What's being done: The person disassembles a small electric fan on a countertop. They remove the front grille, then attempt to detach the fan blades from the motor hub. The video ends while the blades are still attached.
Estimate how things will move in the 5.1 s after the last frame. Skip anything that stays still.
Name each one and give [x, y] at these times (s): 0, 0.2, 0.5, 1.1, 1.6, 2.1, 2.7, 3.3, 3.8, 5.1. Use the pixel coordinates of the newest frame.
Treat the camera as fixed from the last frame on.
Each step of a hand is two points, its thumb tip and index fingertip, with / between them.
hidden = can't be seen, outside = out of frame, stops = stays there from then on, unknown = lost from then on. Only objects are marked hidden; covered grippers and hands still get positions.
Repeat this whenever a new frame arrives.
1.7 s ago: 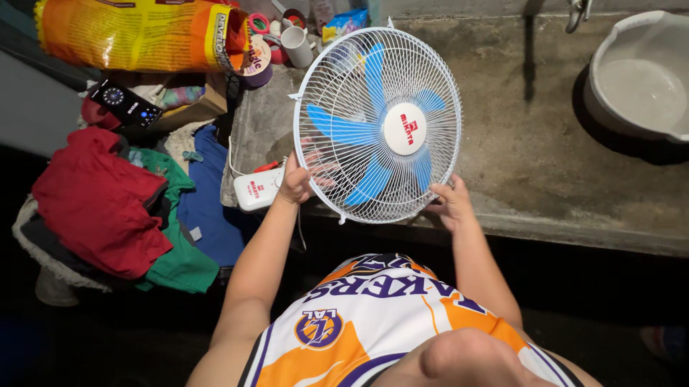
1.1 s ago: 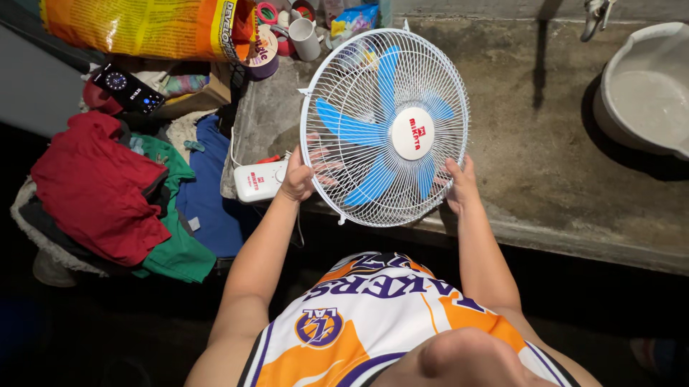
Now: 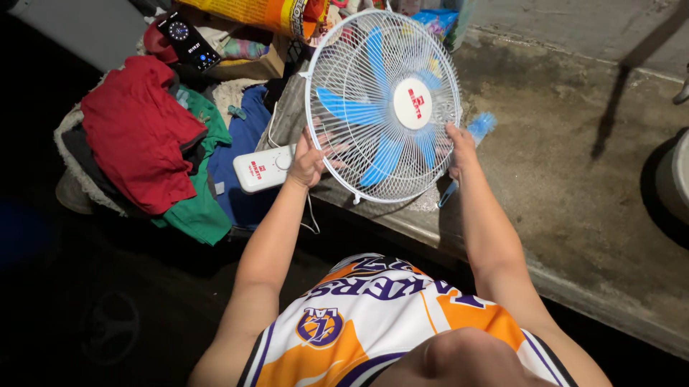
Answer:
round white wire front grille: [394, 105] [395, 109] [398, 112] [397, 110] [400, 110] [404, 109] [404, 104] [407, 101] [424, 101] [543, 129]
blue five-blade fan propeller: [396, 111] [397, 114] [400, 118] [398, 116] [398, 114] [394, 114] [390, 110] [387, 108] [380, 120] [380, 120]
left hand: [321, 153]/[319, 118] [322, 154]/[321, 117] [324, 155]/[320, 117] [321, 119]/[304, 84] [322, 75]/[325, 67] [333, 76]/[323, 64] [342, 70]/[338, 54] [373, 106]/[358, 87] [392, 113]/[372, 98] [464, 197]/[476, 179]
right hand: [449, 125]/[445, 128] [447, 128]/[439, 130] [444, 127]/[446, 131] [438, 137]/[454, 127] [435, 152]/[453, 141] [439, 154]/[451, 146] [437, 157]/[446, 150] [442, 156]/[446, 152] [444, 159]/[446, 154] [520, 198]/[513, 191]

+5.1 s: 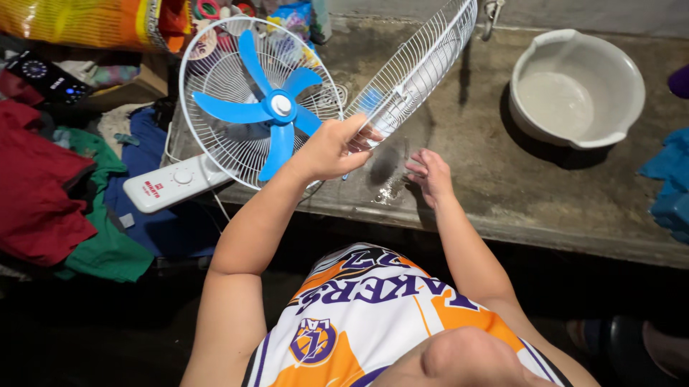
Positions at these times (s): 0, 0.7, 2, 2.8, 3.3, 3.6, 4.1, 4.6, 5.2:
round white wire front grille: [411, 77] [423, 127] [432, 139] [439, 124] [456, 128] [465, 130] [477, 133] [487, 134] [496, 134]
white plastic basin: [576, 89] [576, 89] [576, 89] [602, 81] [632, 79] [652, 78] [677, 74] [687, 70] outside
left hand: [368, 154]/[373, 134] [384, 194]/[387, 186] [390, 195]/[398, 193] [413, 193]/[418, 187] [432, 195]/[438, 189] [441, 196]/[446, 191] [451, 200]/[454, 196] [460, 201]/[462, 197] [467, 203]/[469, 198]
right hand: [426, 153]/[421, 150] [502, 169]/[474, 163] [513, 187]/[486, 179] [612, 129]/[605, 134] [650, 124]/[643, 124] [670, 124]/[661, 124] outside/[682, 119] outside/[688, 120] outside/[680, 136]

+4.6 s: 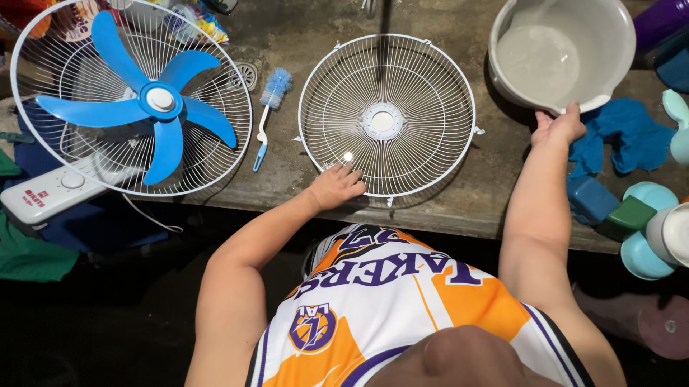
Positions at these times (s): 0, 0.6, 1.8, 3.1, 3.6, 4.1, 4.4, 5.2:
round white wire front grille: [384, 117] [392, 117] [392, 117] [410, 118] [409, 115] [421, 109] stops
left hand: [354, 189]/[356, 184] [360, 191]/[362, 185] [319, 149]/[316, 138] [342, 153]/[337, 141] [340, 151]/[337, 142] [333, 153]/[332, 144] [322, 156]/[320, 146] [271, 153]/[271, 140]
right hand: [578, 96]/[575, 99] [584, 107]/[563, 116] [462, 158]/[464, 150] [485, 145]/[479, 143] [481, 144]/[474, 147] [485, 148]/[482, 149] [493, 148]/[502, 149] [427, 143]/[452, 135]

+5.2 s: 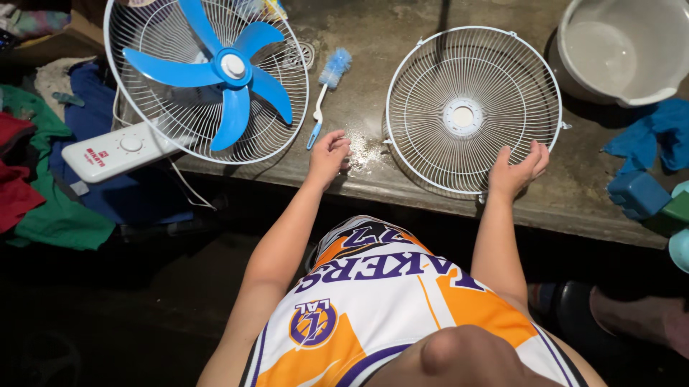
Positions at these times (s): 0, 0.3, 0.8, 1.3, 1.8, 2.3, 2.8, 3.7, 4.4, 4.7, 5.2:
left hand: [346, 146]/[344, 133] [334, 147]/[331, 133] [323, 146]/[320, 132] [306, 142]/[302, 127] [276, 140]/[271, 122] [246, 143]/[239, 125] [229, 141]/[220, 121] [193, 134]/[179, 111] [175, 138]/[158, 115] [165, 141]/[146, 116] [161, 139]/[138, 114]
right hand: [506, 148]/[534, 142] [489, 144]/[517, 136] [474, 143]/[496, 133] [454, 141]/[475, 129] [420, 135]/[439, 122] [384, 138]/[402, 122] [351, 135]/[366, 115] [295, 125]/[303, 101] [249, 131]/[252, 106] [236, 135]/[239, 110] [228, 131]/[230, 105]

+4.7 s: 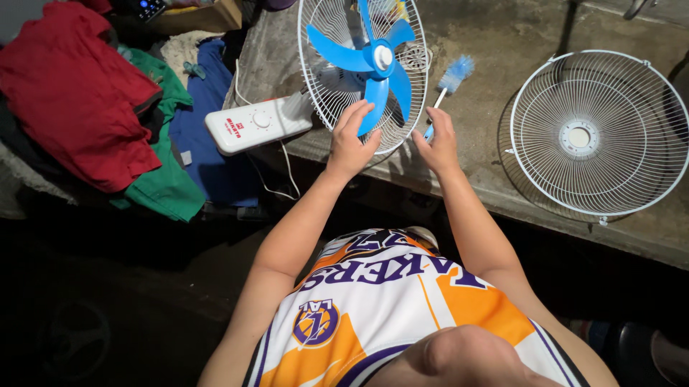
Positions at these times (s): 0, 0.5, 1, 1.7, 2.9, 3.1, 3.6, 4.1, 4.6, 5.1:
blue five-blade fan propeller: [381, 59] [381, 59] [381, 59] [381, 59] [388, 67] [390, 65] [391, 64] [394, 60] [399, 56] [404, 52]
left hand: [378, 131]/[371, 105] [376, 129]/[368, 101] [389, 124]/[380, 94] [400, 106]/[388, 78] [413, 99]/[403, 73] [413, 98]/[404, 74] [414, 97]/[407, 76] [413, 98]/[405, 78] [409, 105]/[399, 84] [400, 108]/[393, 82]
right hand: [415, 133]/[428, 108] [409, 128]/[421, 103] [418, 124]/[429, 99] [428, 104]/[436, 80] [418, 93]/[423, 67] [415, 98]/[421, 72] [414, 99]/[417, 77] stops

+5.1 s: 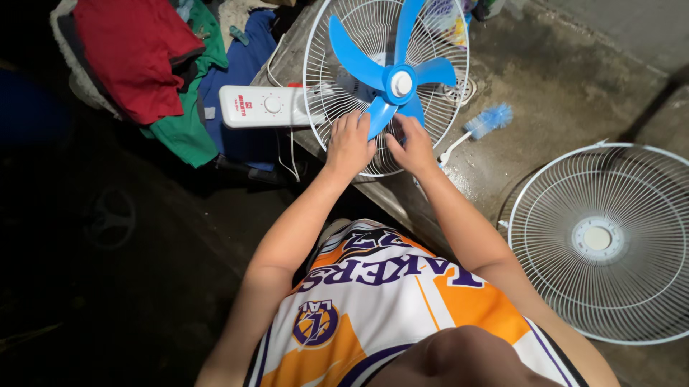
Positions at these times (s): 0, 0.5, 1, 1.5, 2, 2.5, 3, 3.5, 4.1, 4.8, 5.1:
white electric fan body with rear grille: [372, 88] [372, 88] [372, 88] [372, 88] [372, 88] [372, 88] [380, 89] [381, 88] [384, 89] [389, 88] [390, 87]
blue five-blade fan propeller: [399, 84] [407, 88] [414, 80] [414, 80] [414, 80] [422, 83] [419, 89] stops
left hand: [371, 141]/[367, 114] [372, 149]/[368, 111] [377, 147]/[373, 99] [391, 126]/[395, 70] [393, 130]/[394, 75] [396, 127]/[396, 87] [392, 152]/[383, 100] [387, 150]/[377, 107] [385, 148]/[376, 110] [387, 146]/[381, 104] [388, 147]/[383, 104]
right hand: [388, 137]/[395, 115] [402, 123]/[410, 106] [413, 106]/[426, 90] [412, 95]/[430, 73] [413, 93]/[431, 71] [416, 94]/[431, 73] [416, 99]/[429, 79] [412, 101]/[425, 81] [409, 97]/[418, 84] [415, 89]/[424, 84] [418, 87]/[429, 88]

